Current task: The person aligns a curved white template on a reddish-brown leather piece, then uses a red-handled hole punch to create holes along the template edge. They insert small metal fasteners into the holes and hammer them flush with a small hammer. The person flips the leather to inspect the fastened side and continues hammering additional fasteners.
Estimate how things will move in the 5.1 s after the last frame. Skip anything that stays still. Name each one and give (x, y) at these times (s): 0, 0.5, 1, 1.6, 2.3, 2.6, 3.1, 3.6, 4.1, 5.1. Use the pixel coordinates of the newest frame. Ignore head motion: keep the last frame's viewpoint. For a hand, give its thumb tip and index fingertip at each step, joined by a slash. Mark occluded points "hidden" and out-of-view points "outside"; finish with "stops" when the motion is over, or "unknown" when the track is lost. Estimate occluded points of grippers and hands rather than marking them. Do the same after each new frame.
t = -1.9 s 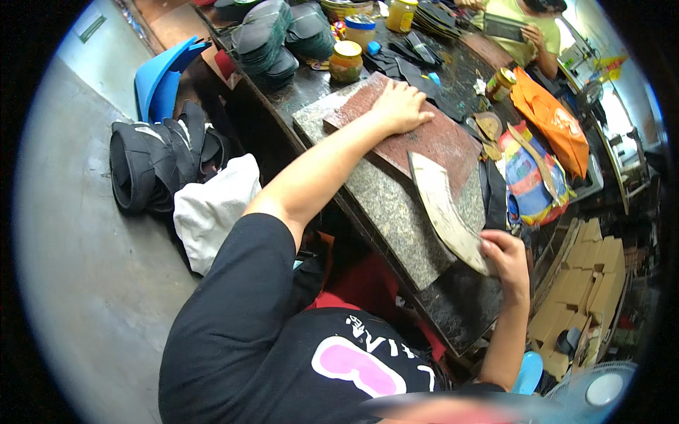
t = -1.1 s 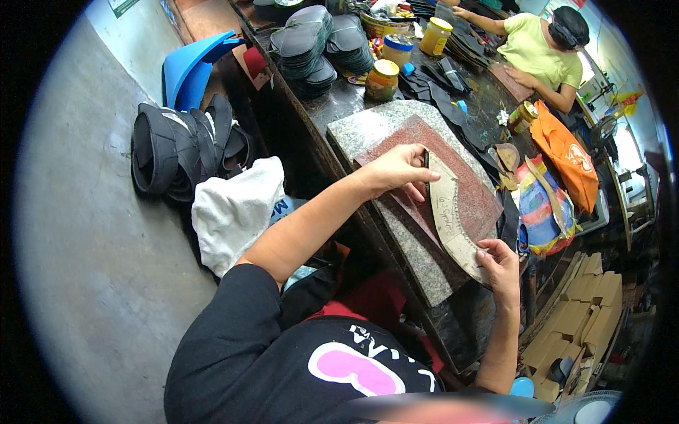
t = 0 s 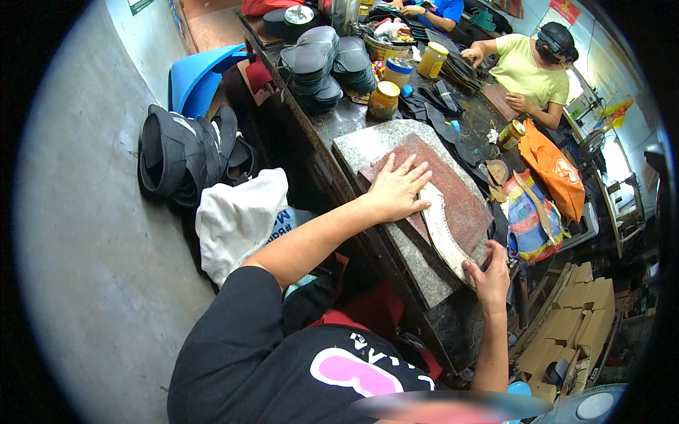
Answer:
left hand: (430, 205)/(429, 172) (433, 232)/(439, 205) (425, 228)/(434, 197) (423, 223)/(439, 200) (416, 209)/(420, 192) (406, 206)/(415, 192) (400, 208)/(413, 192) (400, 207)/(412, 191) (401, 209)/(413, 192) (418, 152)/(424, 137)
right hand: (469, 261)/(488, 243) (444, 280)/(465, 246) (461, 287)/(476, 266) (463, 269)/(473, 252) (485, 273)/(488, 259) (474, 277)/(481, 260) (460, 280)/(472, 261) (459, 277)/(471, 259) (459, 277)/(470, 260) (472, 287)/(476, 273)

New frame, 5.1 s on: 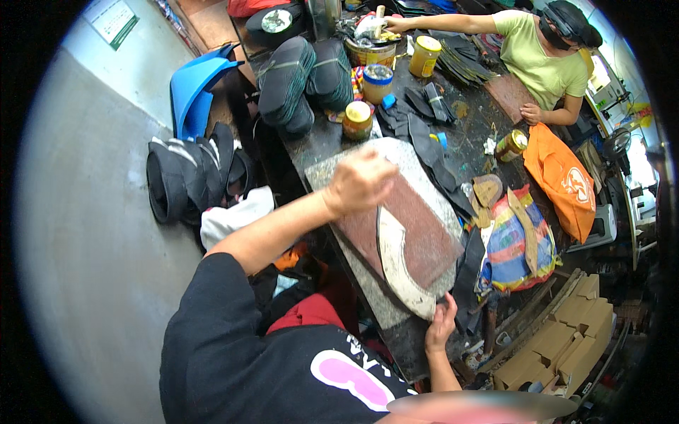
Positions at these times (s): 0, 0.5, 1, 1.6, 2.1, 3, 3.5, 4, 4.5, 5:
metal can of tools with a red handle: hidden hidden (357, 33) (362, 38) (364, 31) (357, 101) (346, 165) (344, 165) (401, 255) (421, 274)
left hand: (384, 183)/(390, 169) (345, 42)/(334, 34) (368, 27)/(356, 18) (351, 38)/(361, 29) (359, 33)/(362, 28) (334, 94)/(334, 86) (338, 176)/(338, 163) (338, 175)/(336, 163) (383, 259)/(392, 254) (400, 284)/(407, 278)
right hand: (439, 308)/(448, 294) (442, 313)/(449, 303) (427, 320)/(444, 304) (425, 323)/(447, 311) (425, 324)/(447, 312) (427, 309)/(451, 293) (433, 303)/(454, 286) (440, 297)/(458, 281) (436, 299)/(455, 286) (446, 279)/(456, 270)

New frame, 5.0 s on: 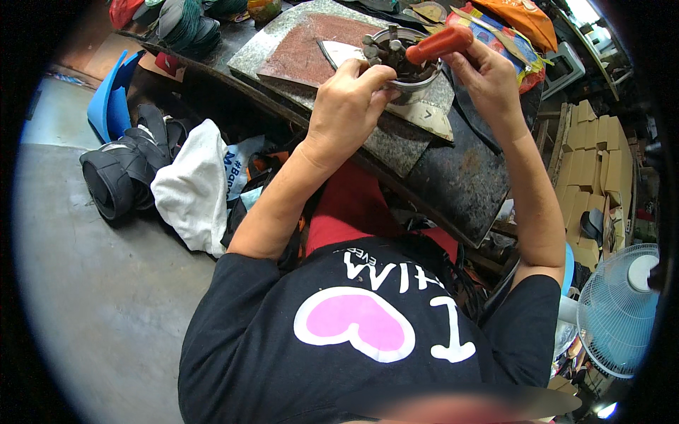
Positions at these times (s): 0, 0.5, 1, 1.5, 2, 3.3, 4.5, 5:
curved white template with black backing: (397, 104) (397, 104) (397, 104) (397, 104) (397, 104) (397, 104) (397, 104) (376, 90)
reddish-brown rectangular board: (342, 60) (342, 60) (342, 60) (342, 60) (342, 60) (342, 60) (342, 60) (361, 65)
metal can of tools with a red handle: (405, 66) (375, 44) (356, 26) (277, 19) (250, 24) hidden hidden outside
thin metal hole punch: hidden hidden hidden outside (491, 99) (478, 119) (443, 130) (286, 26)
left hand: (388, 92)/(392, 75) (363, 70)/(362, 50) (335, 41)/(331, 25) (269, 28)/(258, 21) (247, 33)/(240, 29) (392, 2)/outside (432, 129)/(429, 118) (293, 26)/(287, 30)
right hand: (438, 54)/(443, 47) (400, 47)/(398, 34) (367, 4)/outside outside (515, 94)/(515, 92) (500, 128)/(498, 127) (455, 134)/(466, 118) (432, 98)/(442, 78)

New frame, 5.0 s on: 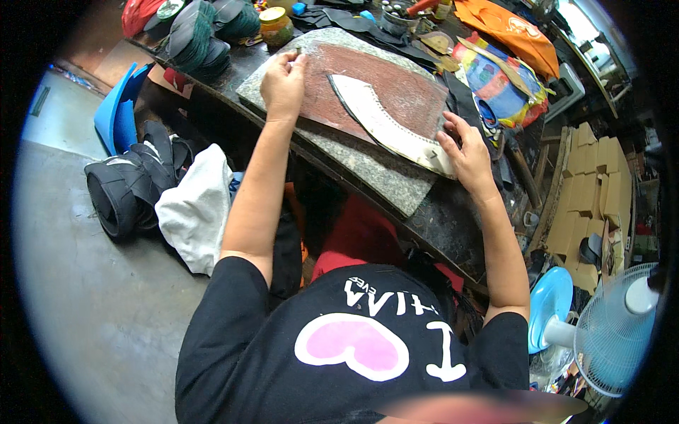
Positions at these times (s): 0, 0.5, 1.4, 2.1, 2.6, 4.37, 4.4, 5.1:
curved white template with black backing: (384, 128) (388, 136) (383, 136) (355, 116) (366, 132) (388, 168) (390, 166) (390, 141)
reddish-brown rectangular board: (369, 101) (372, 104) (383, 138) stops
thin metal hole punch: (296, 55) (296, 63) (310, 113) (311, 109) (302, 88) (309, 119) (309, 117) (321, 79)
left hand: (303, 56)/(297, 59) (303, 61)/(298, 64) (307, 97)/(315, 92) (298, 90)/(314, 91) (309, 80)/(315, 79) (311, 127)/(306, 121) (312, 123)/(307, 117) (323, 79)/(329, 80)
right hand: (438, 135)/(448, 115) (437, 99)/(445, 81) (429, 181)/(421, 134) (410, 146)/(397, 104) (432, 172)/(423, 114) (464, 177)/(465, 158) (465, 174)/(465, 156) (461, 164)/(459, 150)

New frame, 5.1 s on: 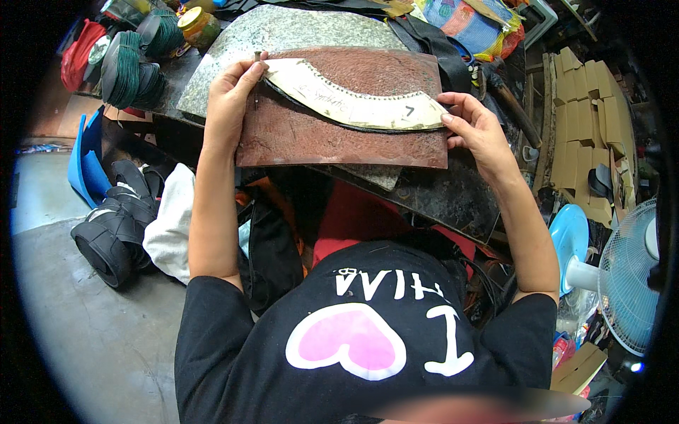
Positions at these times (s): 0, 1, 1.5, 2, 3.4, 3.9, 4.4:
curved white template with black backing: (350, 109) (359, 116) (349, 104) (330, 87) (314, 84) stops
thin metal hole punch: (258, 64) (270, 57) (255, 79) (231, 92) (289, 98) (294, 99) (309, 104)
small claw hammer: hidden hidden hidden hidden hidden (508, 95) (497, 20)
left hand: (259, 64)/(267, 61) (271, 58)/(274, 54) (256, 68)/(260, 66) (233, 82)/(238, 79) (280, 112)/(284, 99) (288, 107)/(288, 94) (301, 115)/(296, 103)
right hand: (442, 114)/(436, 98) (445, 142)/(439, 131) (447, 111)/(445, 106) (419, 40)/(422, 44) (378, 56)/(364, 44) (506, 98)/(511, 78) (503, 40)/(499, 24)

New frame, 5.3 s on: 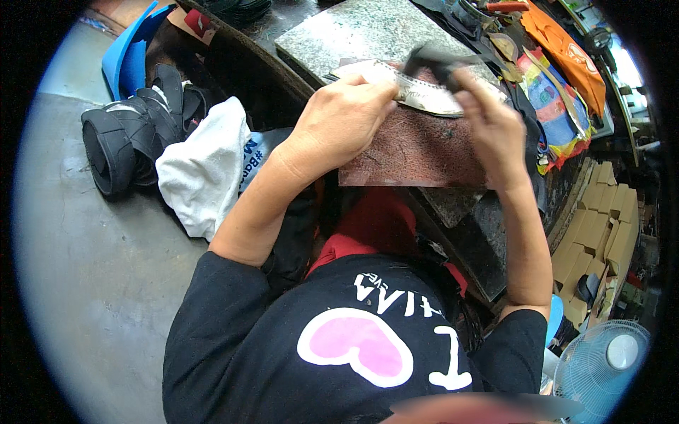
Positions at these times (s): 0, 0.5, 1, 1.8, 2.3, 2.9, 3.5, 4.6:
thin metal hole punch: (398, 95) (390, 93) (355, 40) (362, 42) (372, 33) outside outside outside
small claw hammer: (451, 79) (429, 72) (455, 103) (454, 104) (450, 114) stops
left hand: (390, 105)/(389, 93) (386, 103)/(382, 92) (357, 31)/(358, 28) (368, 39)/(368, 38) (383, 28)/(378, 28) outside outside outside
right hand: (459, 91)/(459, 69) (436, 84)/(437, 62) (460, 118)/(465, 94) (460, 120)/(464, 95) (452, 127)/(460, 107) stops

